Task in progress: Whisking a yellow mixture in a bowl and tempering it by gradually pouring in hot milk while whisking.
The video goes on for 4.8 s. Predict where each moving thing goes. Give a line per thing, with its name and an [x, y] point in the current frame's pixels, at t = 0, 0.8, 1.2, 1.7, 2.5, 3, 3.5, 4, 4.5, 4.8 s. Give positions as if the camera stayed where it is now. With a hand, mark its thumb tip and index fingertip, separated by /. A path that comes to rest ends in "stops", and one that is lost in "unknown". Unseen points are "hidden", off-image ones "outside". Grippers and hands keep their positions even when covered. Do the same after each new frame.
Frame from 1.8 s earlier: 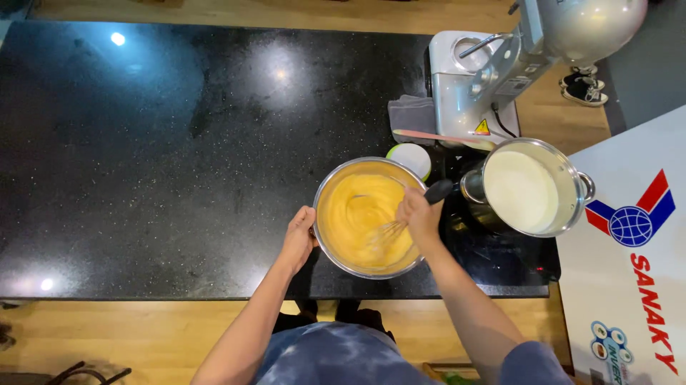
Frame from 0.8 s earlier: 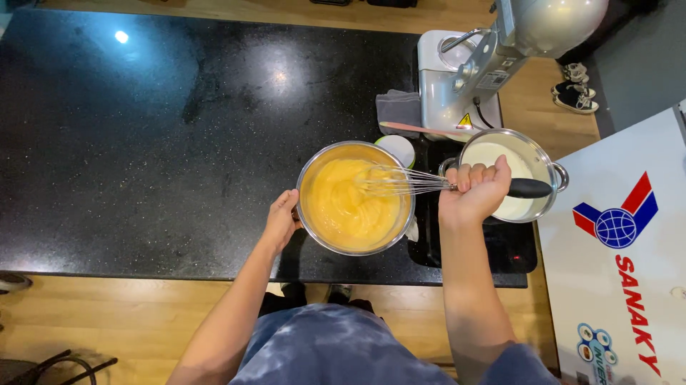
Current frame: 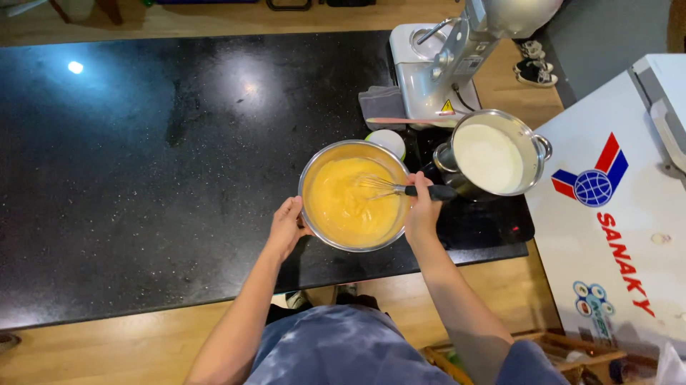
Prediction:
steel mixing bowl of yellow mixture: [356, 196] [340, 195] [350, 201] [342, 202] [368, 201] stops
wire whisk with black handle: [405, 189] [366, 173] [382, 177] [399, 194] [414, 209] stops
two-handled steel pot of milk: [492, 154] [492, 154] [492, 154] [492, 154] [472, 158] [477, 159] stops
left hand: [298, 197]/[308, 207] [287, 200]/[296, 210] [292, 206]/[301, 209] [281, 206]/[288, 209] [423, 150]/[418, 163] stops
right hand: [424, 175]/[416, 180] [381, 172]/[374, 169] [400, 165]/[394, 180] [399, 192]/[396, 202] [525, 145]/[515, 152] [531, 150]/[516, 154] stops

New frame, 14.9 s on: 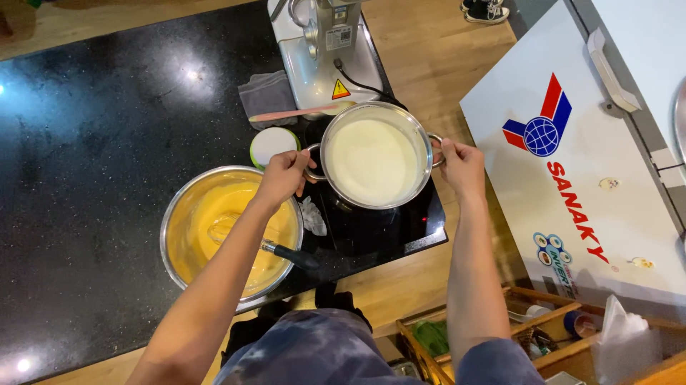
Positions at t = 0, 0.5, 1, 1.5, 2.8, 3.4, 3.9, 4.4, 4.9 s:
right hand: [446, 138]/[432, 144] [444, 137]/[431, 143] [445, 133]/[432, 138] [446, 132]/[433, 138] [539, 202]/[548, 195] outside outside outside outside

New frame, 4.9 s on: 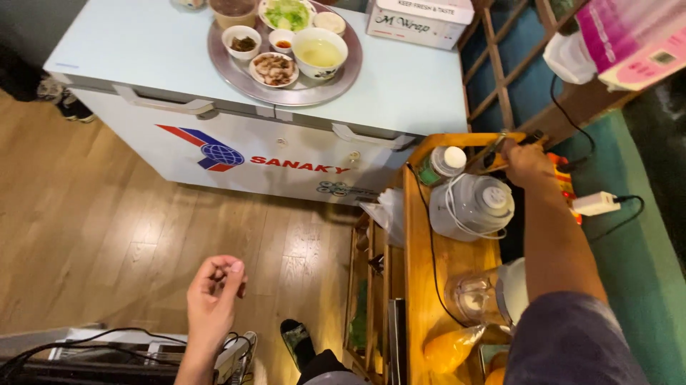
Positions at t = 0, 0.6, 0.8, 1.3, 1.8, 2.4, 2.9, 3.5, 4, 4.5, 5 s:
yellow infrared thermometer: [504, 156] [482, 141] [312, 300] hidden hidden outside hidden hidden outside outside outside
left hand: [238, 266]/[239, 266] [274, 277]/[272, 267] [246, 315]/[250, 284] outside outside outside outside outside outside outside outside
right hand: [511, 159]/[508, 153] [512, 144]/[518, 142] [385, 217]/[420, 216] outside outside outside outside outside outside outside outside

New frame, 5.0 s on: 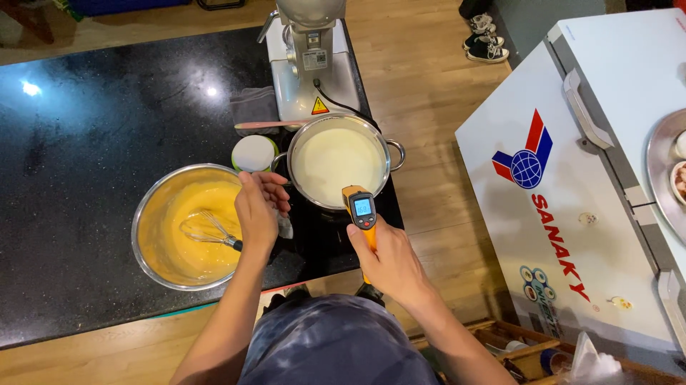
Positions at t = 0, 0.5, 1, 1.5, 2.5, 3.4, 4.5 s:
right hand: [351, 227]/[361, 227] [352, 226]/[362, 226] [353, 225]/[364, 229] [355, 224]/[365, 224] [362, 219]/[368, 231] [354, 229]/[366, 224] [358, 227]/[367, 226]

